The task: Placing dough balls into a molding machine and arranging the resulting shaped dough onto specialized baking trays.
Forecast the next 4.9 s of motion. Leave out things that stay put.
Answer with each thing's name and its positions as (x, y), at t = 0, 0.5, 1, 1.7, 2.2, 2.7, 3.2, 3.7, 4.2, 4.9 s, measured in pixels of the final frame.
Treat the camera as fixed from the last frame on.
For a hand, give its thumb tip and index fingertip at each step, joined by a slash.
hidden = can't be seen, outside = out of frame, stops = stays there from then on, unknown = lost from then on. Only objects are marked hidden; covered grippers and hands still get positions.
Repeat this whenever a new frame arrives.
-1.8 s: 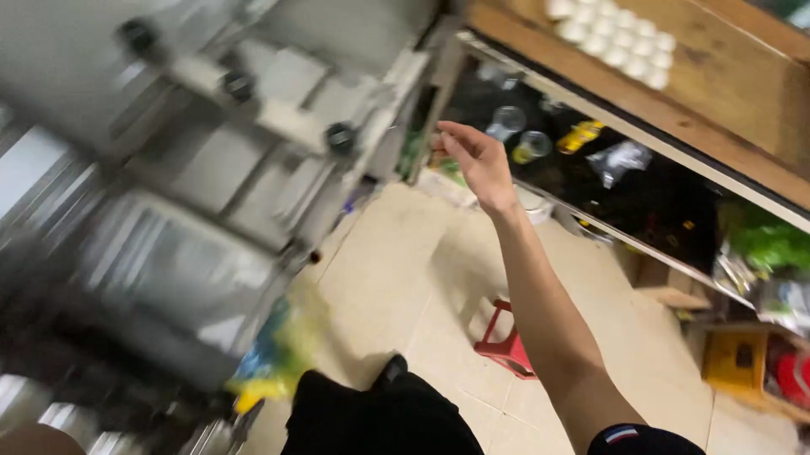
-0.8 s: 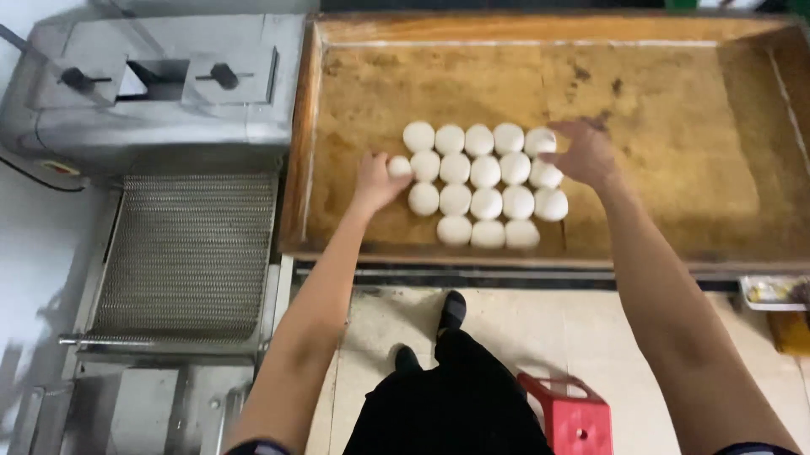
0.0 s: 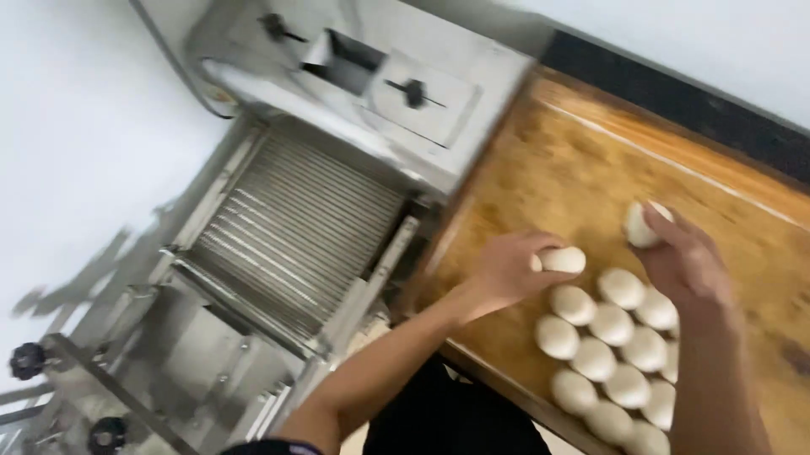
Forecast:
white dough ball: (538, 262) (317, 216) (334, 179) (342, 96) hidden hidden hidden hidden hidden hidden
white dough ball: (644, 224) (339, 93) hidden hidden hidden hidden hidden hidden hidden hidden
white dough ball: (564, 260) (337, 176) (325, 98) hidden hidden hidden hidden hidden hidden hidden
white dough ball: (621, 287) hidden hidden hidden (589, 266) (550, 206) (591, 264) (368, 196) (376, 177) (358, 88)
white dough ball: (667, 268) (667, 268) (667, 268) (667, 268) (667, 268) (663, 250) (692, 200) (369, 72) hidden hidden
white dough ball: (657, 307) (657, 307) (657, 307) (657, 307) (657, 307) (657, 307) (656, 265) (339, 141) (320, 74) hidden
left hand: (564, 276)/(558, 248) (304, 173)/(325, 164) (283, 153)/(332, 134) (345, 209)/(370, 180) (589, 290)/(582, 247) (550, 184)/(545, 185) (626, 293)/(632, 260) (346, 157)/(371, 150) (322, 159)/(362, 135) (293, 200)/(325, 163)
right hand: (673, 207)/(658, 192) (333, 94)/(343, 79) (300, 91)/(310, 69) (399, 75)/(403, 59) (672, 272)/(684, 252) (647, 266)/(656, 236) (726, 190)/(703, 183) (373, 83)/(378, 57) (358, 91)/(367, 71) (392, 67)/(391, 60)

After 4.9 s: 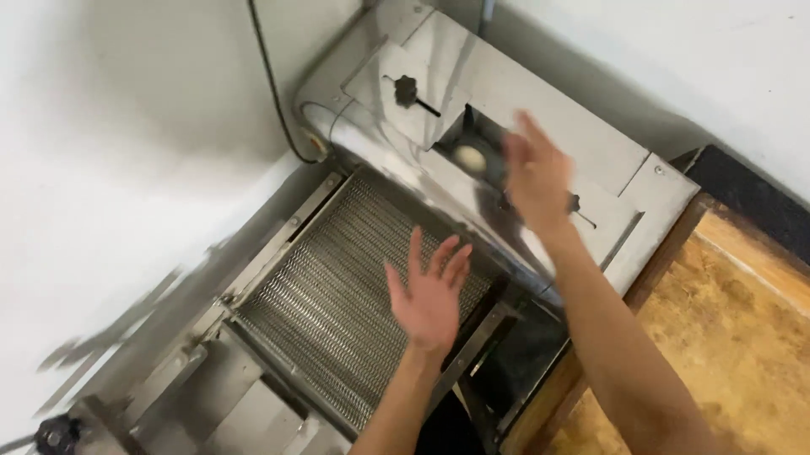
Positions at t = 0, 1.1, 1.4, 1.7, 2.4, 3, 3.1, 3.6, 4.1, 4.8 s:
elongated dough roll: hidden hidden (224, 424) outside outside outside stops
elongated dough roll: hidden hidden hidden hidden hidden (233, 427) outside outside outside outside
left hand: (387, 259)/(421, 224) outside outside outside outside outside outside outside outside outside
right hand: (513, 146)/(510, 139) outside (223, 445)/(229, 420) outside outside outside/(223, 440) outside outside outside (252, 399)/(280, 385)

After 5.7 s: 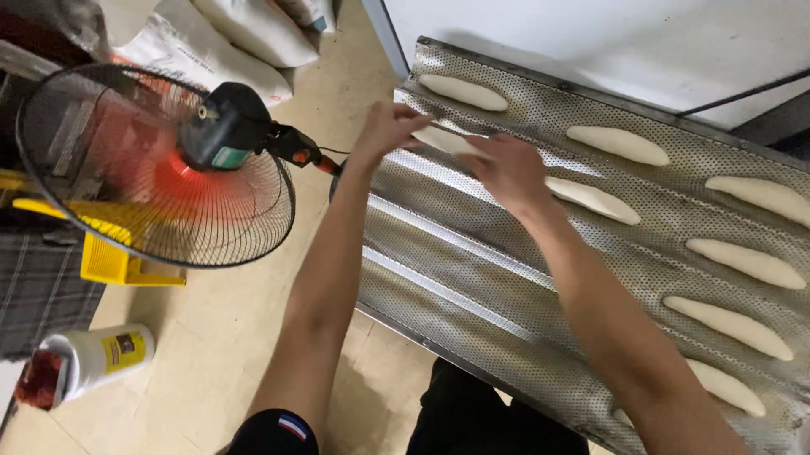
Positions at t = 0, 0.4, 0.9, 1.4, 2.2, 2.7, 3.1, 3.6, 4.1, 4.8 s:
elongated dough roll: hidden hidden outside outside (582, 254) stops
elongated dough roll: hidden hidden hidden hidden hidden outside outside (555, 300) (580, 309) (580, 309)
elongated dough roll: hidden hidden hidden hidden hidden hidden hidden outside outside (748, 340)
left hand: (434, 123)/(430, 127) (413, 113)/(386, 98) (721, 297)/(711, 277) outside (531, 225)/(522, 216) (766, 335)/(759, 318) outside/(797, 323) (521, 272)/(508, 261) (595, 289)/(571, 269) (706, 301)/(694, 278)
right hand: (460, 166)/(466, 146) (738, 247)/(744, 233) outside outside outside outside outside (562, 313)/(564, 291) outside (734, 325)/(710, 307)

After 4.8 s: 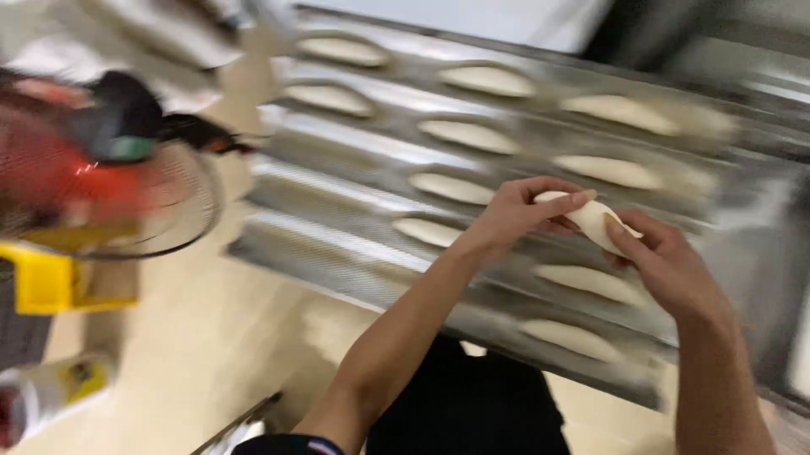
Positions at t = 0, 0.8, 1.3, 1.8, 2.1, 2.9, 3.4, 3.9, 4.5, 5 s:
elongated dough roll: (592, 220) (326, 138) (362, 169) hidden hidden hidden hidden hidden hidden hidden
left hand: (570, 198)/(570, 182) (317, 136)/(315, 127) (609, 284)/(619, 267) outside outside outside outside outside outside outside
right hand: (611, 222)/(599, 214) (382, 162)/(378, 135) outside outside outside outside outside outside outside outside

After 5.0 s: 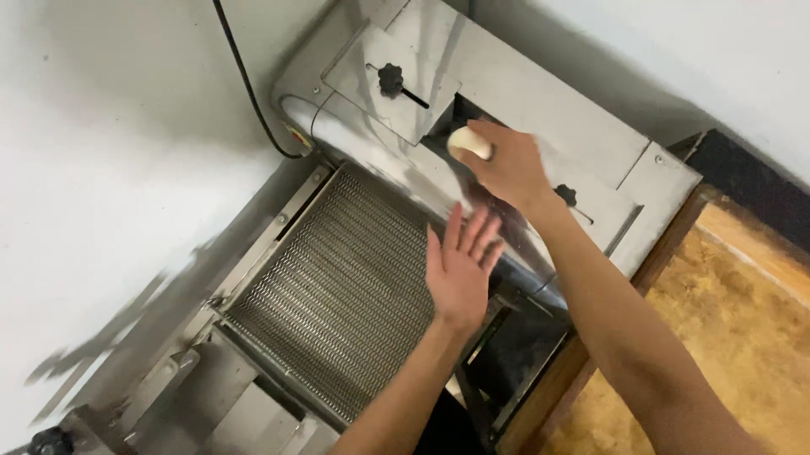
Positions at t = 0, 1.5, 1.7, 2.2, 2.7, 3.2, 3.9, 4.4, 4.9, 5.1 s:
white dough ball: hidden outside (802, 289) (499, 157) hidden hidden hidden hidden hidden hidden
white dough ball: hidden (792, 448) (747, 361) (489, 228) (483, 147) hidden hidden hidden hidden hidden
white dough ball: hidden hidden (729, 361) (489, 272) (498, 236) (511, 123) hidden hidden hidden hidden
left hand: (426, 230)/(464, 196) (779, 449)/(781, 425) (750, 387)/(742, 340) (470, 220)/(494, 216) (434, 217)/(476, 189) (464, 216)/(468, 173) (348, 454)/(371, 408) outside outside outside
right hand: (470, 148)/(477, 117) outside outside/(782, 264) (502, 146)/(510, 130) (487, 152)/(493, 131) (509, 127)/(519, 105) (577, 264)/(566, 245) outside outside outside

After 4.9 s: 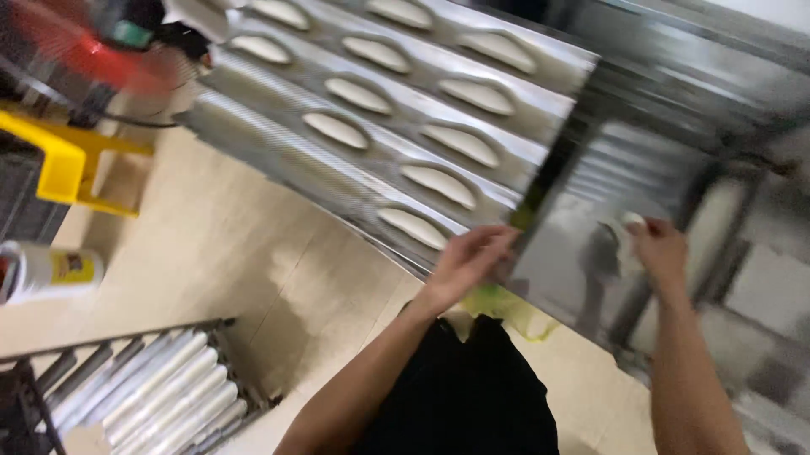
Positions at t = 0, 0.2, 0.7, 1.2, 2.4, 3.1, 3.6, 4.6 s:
elongated dough roll: (633, 225) (548, 188) (256, 64) (268, 59) stops
elongated dough roll: hidden hidden hidden hidden (498, 120) (342, 141) (356, 144) (356, 144)
elongated dough roll: hidden hidden hidden hidden hidden hidden (696, 217) (292, 113)
left hand: (500, 240)/(507, 228) (493, 185)/(492, 157) (260, 54)/(269, 61) (262, 43)/(262, 32) (469, 99)/(487, 101) (326, 124)/(319, 121) (445, 169)/(444, 165) (283, 98)/(295, 104)
right hand: (628, 225)/(633, 226) (577, 196)/(567, 185) (267, 79)/(278, 66) (424, 98)/(429, 85) (513, 150)/(535, 122) (524, 157)/(533, 152) (697, 220)/(711, 244) (308, 128)/(313, 113)

